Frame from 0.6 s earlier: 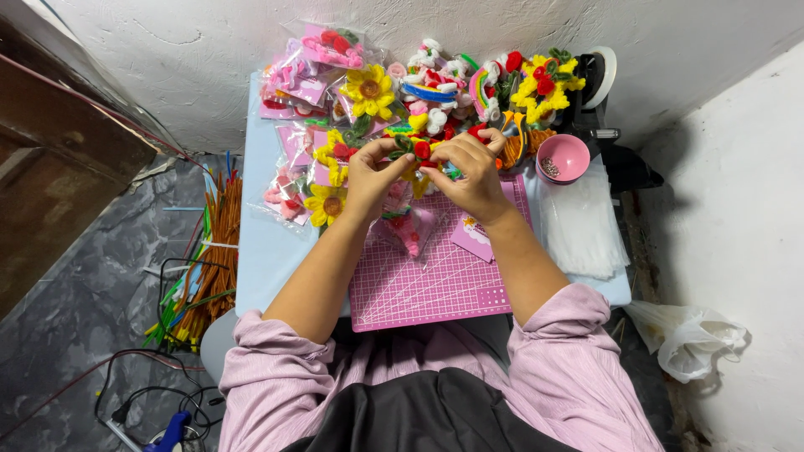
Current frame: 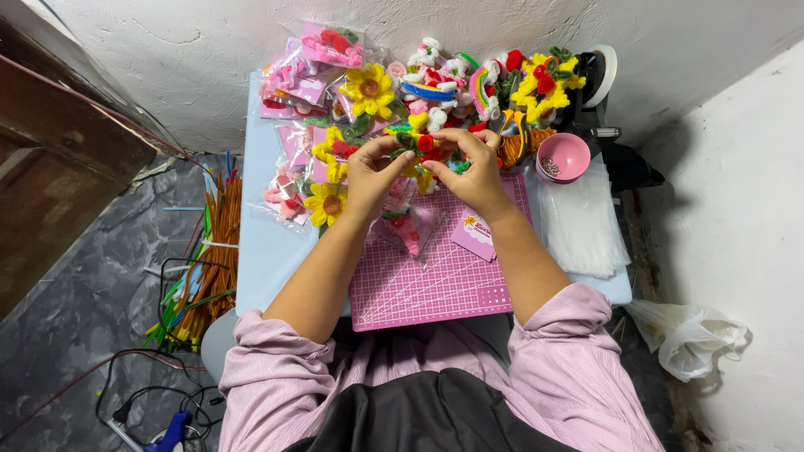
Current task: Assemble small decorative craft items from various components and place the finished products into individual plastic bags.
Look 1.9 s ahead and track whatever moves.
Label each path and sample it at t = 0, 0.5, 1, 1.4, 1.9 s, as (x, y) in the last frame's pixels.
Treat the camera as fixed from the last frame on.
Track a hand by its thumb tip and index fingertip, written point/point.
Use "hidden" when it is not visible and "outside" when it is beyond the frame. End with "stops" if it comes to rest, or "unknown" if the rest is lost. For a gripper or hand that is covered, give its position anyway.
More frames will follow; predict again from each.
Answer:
right hand: (423, 163)/(434, 138) (421, 167)/(424, 140) (420, 163)/(427, 154) (421, 162)/(424, 162) (426, 163)/(420, 146)

